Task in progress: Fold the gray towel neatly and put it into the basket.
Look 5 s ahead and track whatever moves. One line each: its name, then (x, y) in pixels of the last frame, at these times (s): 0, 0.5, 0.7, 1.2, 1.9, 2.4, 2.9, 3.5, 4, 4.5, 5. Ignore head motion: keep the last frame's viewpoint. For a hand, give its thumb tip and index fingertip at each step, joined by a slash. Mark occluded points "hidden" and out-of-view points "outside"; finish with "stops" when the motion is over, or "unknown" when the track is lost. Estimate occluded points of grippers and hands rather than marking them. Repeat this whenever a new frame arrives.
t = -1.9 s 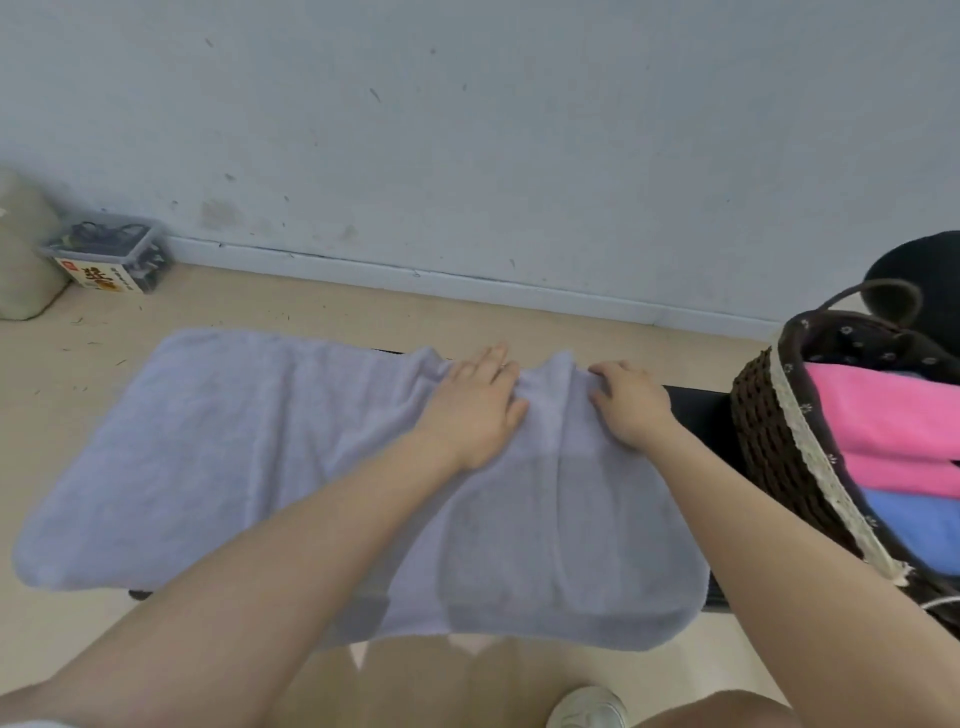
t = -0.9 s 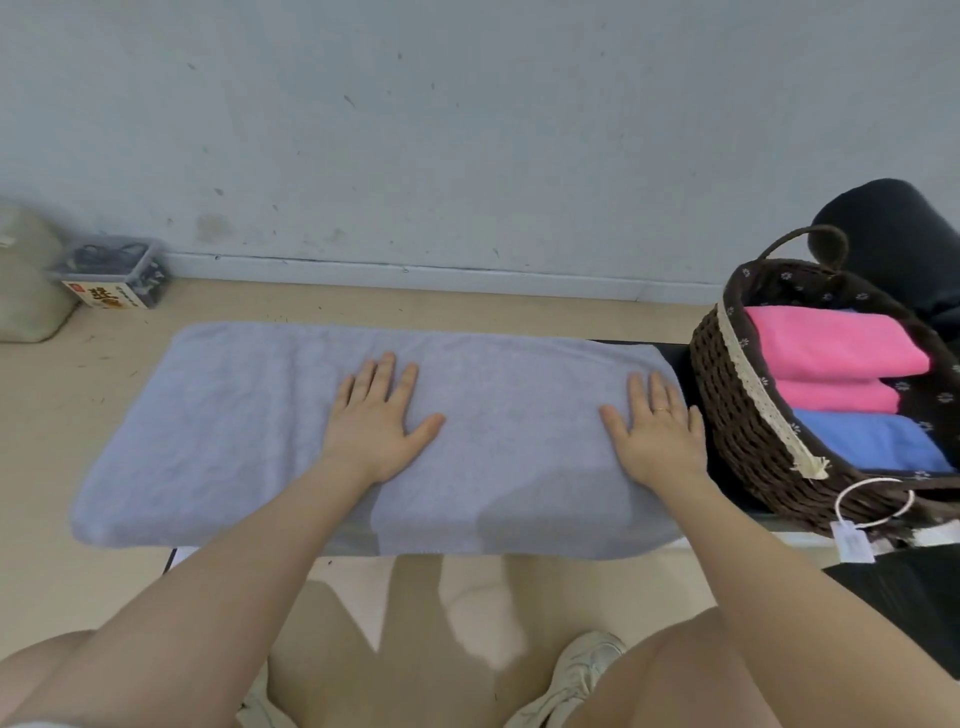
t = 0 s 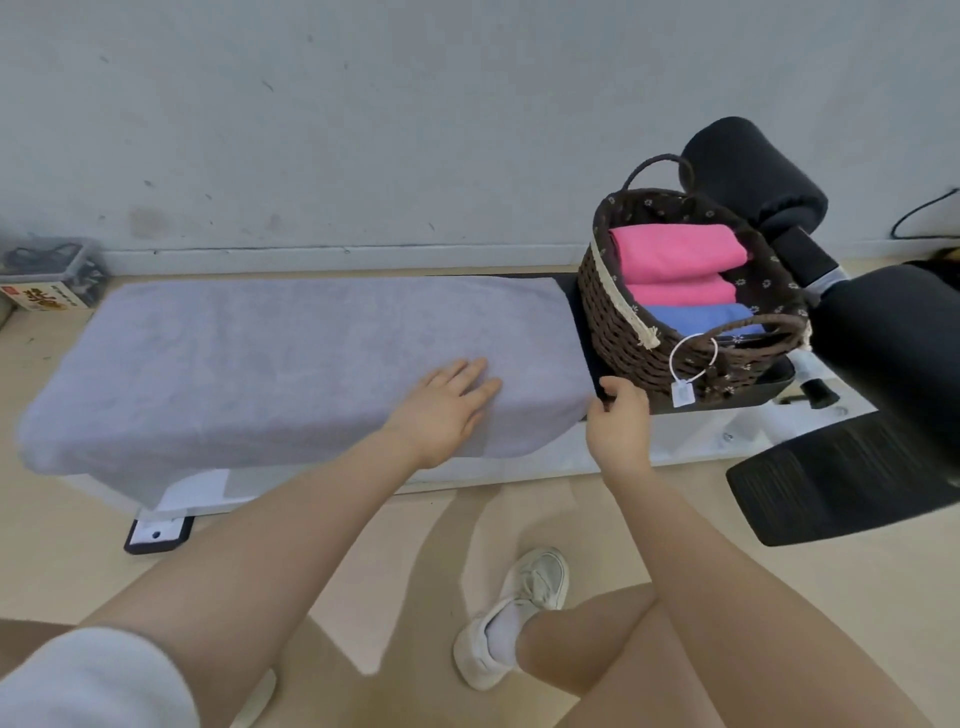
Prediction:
gray towel: (315, 375) (324, 375) (327, 380) (259, 381) (232, 363) (220, 361) (243, 359) (253, 360) (270, 369) (289, 334) (301, 350)
left hand: (483, 403)/(495, 370) (505, 449)/(536, 401) (495, 448)/(534, 401) (436, 400)/(450, 397) (43, 466)/(52, 445) (64, 411)/(78, 407) (228, 365)/(231, 363) (254, 366)/(261, 356) (227, 303)/(249, 302) (72, 181)/(80, 188) outside
right hand: (599, 399)/(602, 380) (553, 410)/(552, 411) (560, 416)/(553, 423) (468, 377)/(469, 400) (147, 418)/(145, 423) (190, 390)/(172, 391) (236, 366)/(234, 358) (275, 370)/(246, 349) (267, 369)/(267, 326) (403, 347)/(382, 353) (496, 301)/(488, 304)

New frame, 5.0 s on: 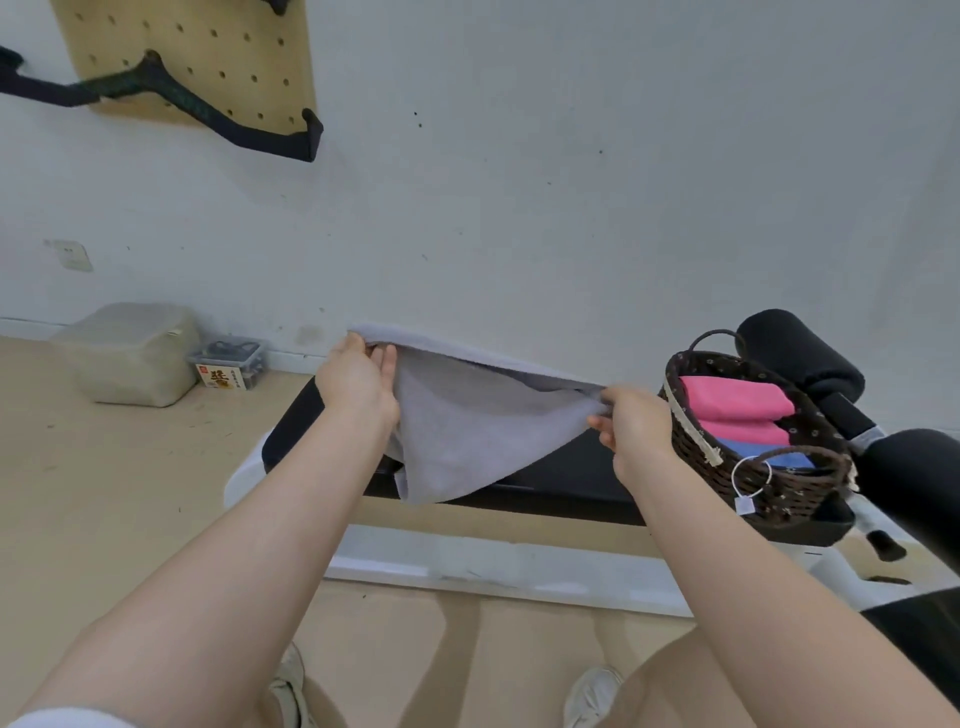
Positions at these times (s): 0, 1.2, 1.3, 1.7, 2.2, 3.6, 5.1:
gray towel: (480, 413) (495, 338) (502, 298) (505, 344) (489, 404) (506, 431) (496, 436)
left hand: (360, 331)/(365, 325) (398, 273)/(404, 261) (408, 245)/(413, 231) (409, 336)/(422, 330) (396, 428)/(399, 435) (436, 373)/(434, 379) (414, 390)/(414, 396)
right hand: (607, 401)/(603, 400) (593, 283)/(597, 256) (599, 258)/(607, 230) (604, 363)/(595, 350) (590, 442)/(580, 431) (597, 407)/(591, 409) (577, 402)/(574, 408)

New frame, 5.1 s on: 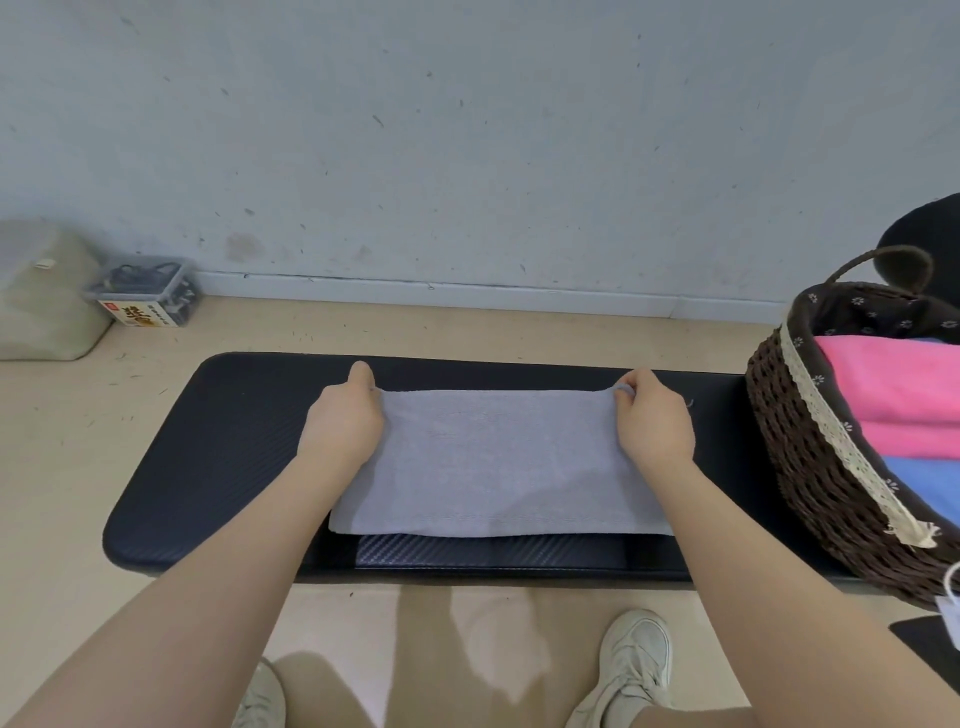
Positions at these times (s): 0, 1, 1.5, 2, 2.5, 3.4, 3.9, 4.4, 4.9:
gray towel: (502, 462) (498, 470) (499, 471) (517, 475) (425, 473) (424, 477) (452, 479) (440, 484) (379, 480)
left hand: (363, 385)/(366, 391) (463, 534)/(423, 404) (524, 475)/(508, 406) (572, 517)/(545, 395) (372, 438)/(391, 426) (422, 499)/(391, 429) (469, 509)/(431, 418) (462, 516)/(432, 404) (379, 491)/(398, 464)
right hand: (631, 383)/(623, 389) (590, 454)/(622, 407) (631, 442)/(642, 453) (617, 444)/(607, 434) (432, 441)/(426, 419) (443, 481)/(468, 418) (507, 462)/(538, 466) (458, 476)/(465, 425) (358, 471)/(369, 453)

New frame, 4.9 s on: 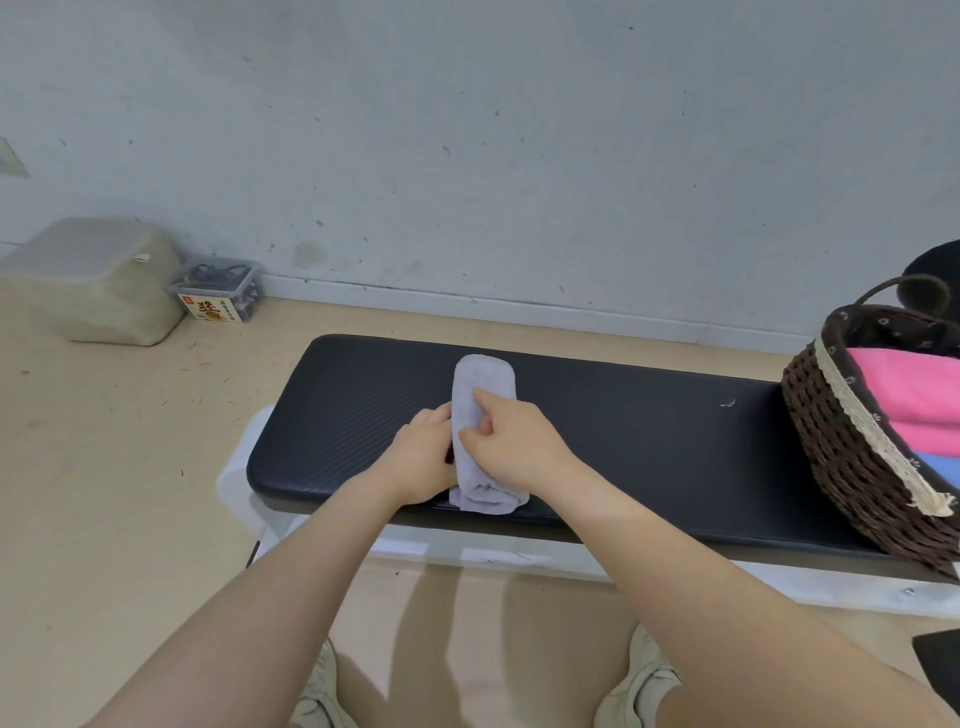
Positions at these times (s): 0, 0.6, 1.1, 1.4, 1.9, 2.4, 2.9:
gray towel: (485, 432) (522, 434) (587, 430) (642, 430) outside outside outside
left hand: (472, 450)/(486, 430) (501, 400)/(485, 381) (550, 405)/(534, 394) (602, 390)/(602, 379) (942, 371)/(913, 350) (918, 423)/(884, 387) (899, 418)/(880, 384)
right hand: (466, 424)/(468, 415) (564, 468)/(530, 448) (634, 468)/(608, 477) (654, 467)/(665, 435) outside outside outside/(936, 381)

